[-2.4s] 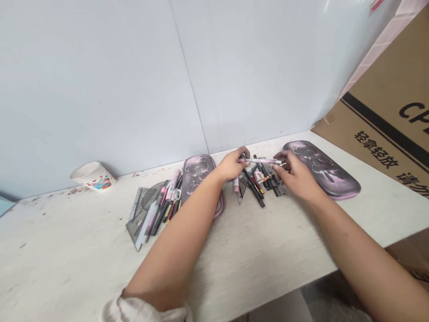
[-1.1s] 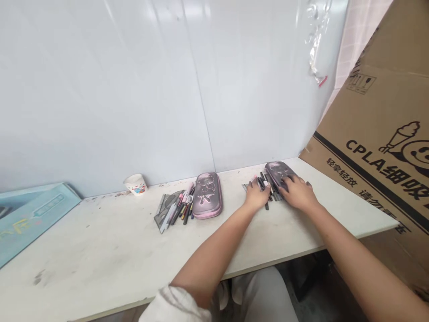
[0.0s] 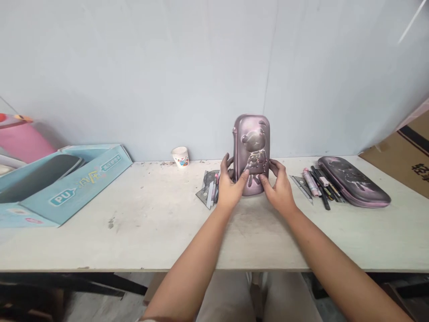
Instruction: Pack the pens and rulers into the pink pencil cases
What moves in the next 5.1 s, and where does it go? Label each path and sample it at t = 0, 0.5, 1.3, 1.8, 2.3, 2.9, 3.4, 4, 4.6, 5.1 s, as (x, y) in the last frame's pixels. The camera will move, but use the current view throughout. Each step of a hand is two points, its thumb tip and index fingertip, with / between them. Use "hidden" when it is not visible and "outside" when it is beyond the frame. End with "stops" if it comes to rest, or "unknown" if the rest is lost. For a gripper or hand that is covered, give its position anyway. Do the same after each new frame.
pink embossed pencil case: (252, 154) (244, 162) (241, 164) (244, 166) (244, 167) (245, 164) (265, 161) (242, 161) (237, 155) (245, 169)
left hand: (247, 172)/(230, 155) (240, 177)/(237, 161) (244, 176)/(248, 162) (247, 176)/(251, 162) (248, 178)/(252, 164) (241, 177)/(246, 161) (251, 176)/(245, 160) (241, 171)/(234, 170) (229, 165)/(237, 166) (255, 175)/(239, 165)
right hand: (261, 177)/(269, 162) (268, 177)/(272, 168) (268, 178)/(271, 174) (271, 176)/(272, 176) (273, 177)/(273, 177) (285, 172)/(284, 173) (277, 174)/(275, 178) (285, 172)/(284, 177) (261, 180)/(259, 178) (266, 177)/(269, 173)

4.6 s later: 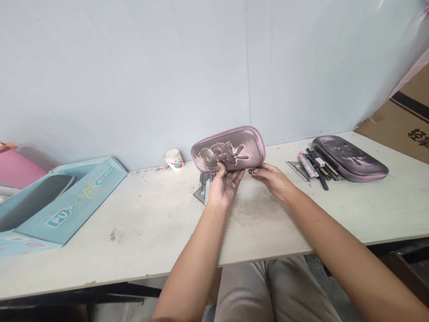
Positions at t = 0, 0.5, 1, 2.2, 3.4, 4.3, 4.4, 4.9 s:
pink embossed pencil case: (229, 149) (238, 162) (262, 171) (295, 175) stops
thick pastel pink marker: hidden hidden (219, 170) (219, 170) (208, 189) (177, 180) (177, 180) hidden
left hand: (220, 160)/(229, 161) (246, 167)/(231, 159) (239, 169)/(241, 165) (237, 173)/(236, 168) (208, 172)/(212, 181) (163, 173)/(179, 177) (166, 172)/(181, 177) (191, 173)/(200, 181)
right hand: (255, 171)/(253, 169) (258, 167)/(261, 162) (288, 167)/(289, 157) (256, 165)/(254, 162) (206, 168)/(201, 168) (191, 186)/(190, 184) (195, 176)/(196, 172) (229, 201)/(226, 189)

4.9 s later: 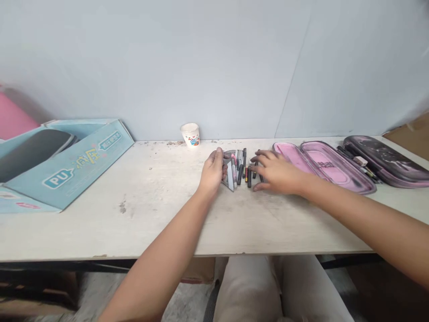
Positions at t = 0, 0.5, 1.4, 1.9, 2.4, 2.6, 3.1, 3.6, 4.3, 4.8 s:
thick pastel pink marker: hidden hidden hidden (191, 151) (211, 154) (227, 158) (266, 156) (266, 162) (260, 161) (247, 161)
small pink marker cap: hidden (212, 161) (212, 161) (205, 162) (243, 148) (275, 146) (298, 138) (279, 150) (268, 154) hidden
left hand: (221, 148)/(228, 158) (233, 157)/(236, 161) (238, 162)/(238, 154) (189, 144)/(190, 146) (215, 151)/(218, 152) (233, 159)/(232, 155) (274, 155)/(270, 152) (272, 163)/(269, 161) (265, 161)/(257, 150) unknown
right hand: (256, 185)/(251, 172) (261, 161)/(258, 155) (243, 162)/(239, 159) (207, 167)/(206, 160) (243, 151)/(240, 147) (272, 150)/(271, 146) (294, 140)/(294, 137) (277, 153)/(277, 150) (272, 156)/(270, 161) (277, 155)/(260, 152)

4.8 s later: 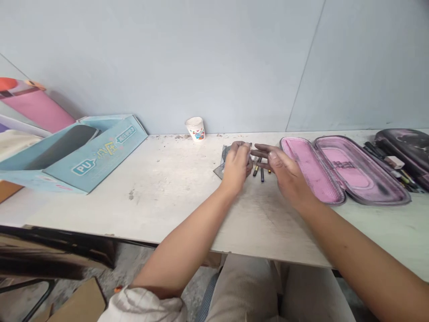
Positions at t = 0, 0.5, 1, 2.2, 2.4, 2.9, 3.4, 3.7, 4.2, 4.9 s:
pink embossed pencil case: (340, 170) (340, 170) (340, 170) (330, 162) (330, 162) (337, 169) stops
thick pastel pink marker: (242, 158) (227, 158) (232, 160) (351, 145) (370, 162) (363, 172) stops
black pen: (240, 167) (240, 167) (240, 167) (240, 167) (240, 167) (240, 167) (240, 167) (242, 165) (311, 161) hidden
right hand: (271, 155)/(255, 150) (251, 169)/(244, 179) (252, 170)/(245, 180) (360, 159)/(353, 160) (385, 170)/(386, 172) (296, 170)/(295, 168) (233, 180)/(241, 161) (236, 184)/(240, 154) (308, 174)/(316, 138) (381, 165)/(375, 158)

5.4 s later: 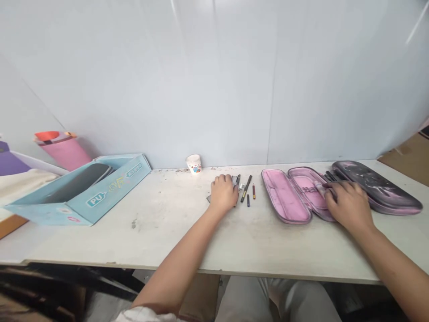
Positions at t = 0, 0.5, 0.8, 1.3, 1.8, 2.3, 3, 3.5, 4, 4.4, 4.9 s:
slim lilac pen with pink cap: (231, 185) (234, 180) (244, 189) (272, 172) (244, 178) (249, 181) (236, 203) (239, 205) (248, 197) (256, 191) (238, 200)
short dark lead tube: (248, 200) (248, 200) (248, 200) (248, 200) (248, 200) (248, 200) (250, 197) (256, 185) (255, 187) (246, 191) (230, 171)
left hand: (239, 186)/(234, 182) (232, 187)/(234, 190) (246, 195)/(248, 202) (245, 180)/(249, 190) (234, 173)/(233, 173) (237, 178)/(236, 179) (238, 180)/(233, 183) (242, 185)/(241, 181) (248, 190)/(251, 188) (251, 195)/(256, 187) (233, 178)/(231, 175)
right hand: (326, 191)/(324, 186) (247, 175)/(245, 167) (245, 180)/(246, 179) (275, 171)/(275, 170) (255, 184)/(255, 187) (261, 182)/(260, 181) (247, 200)/(250, 198) (258, 189)/(260, 188) (259, 184)/(257, 184) (252, 190)/(254, 178) (244, 208)/(243, 203)

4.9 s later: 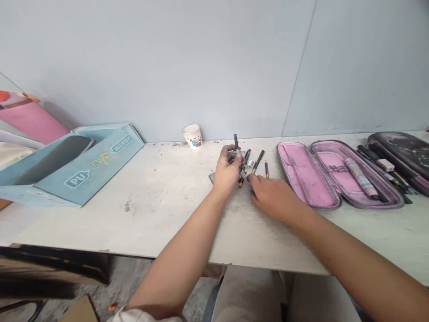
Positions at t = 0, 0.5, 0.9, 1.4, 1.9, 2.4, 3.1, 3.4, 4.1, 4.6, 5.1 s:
slim lilac pen with pink cap: (247, 181) (280, 151) (268, 164) (269, 163) (267, 163) (267, 162) (269, 161) (269, 162) (265, 160) (273, 165) (277, 169)
short dark lead tube: (237, 144) (256, 157) (253, 162) (252, 163) (250, 165) (249, 164) (248, 163) (248, 163) (254, 169) (258, 174) (262, 177)
left hand: (242, 154)/(239, 149) (249, 163)/(256, 158) (255, 170)/(261, 158) (256, 168)/(261, 157) (254, 167)/(258, 156) (255, 167)/(258, 157) (255, 164)/(257, 156) (256, 164)/(257, 156) (266, 165)/(267, 157) (272, 176)/(265, 180) (276, 178)/(271, 182)
right hand: (254, 190)/(252, 183) (302, 150)/(292, 147) (283, 156)/(284, 167) (285, 156)/(284, 161) (280, 160)/(279, 165) (279, 161)/(279, 162) (280, 161)/(280, 160) (284, 157)/(282, 160) (284, 155)/(283, 167) (296, 151)/(310, 146) (287, 152)/(291, 149)

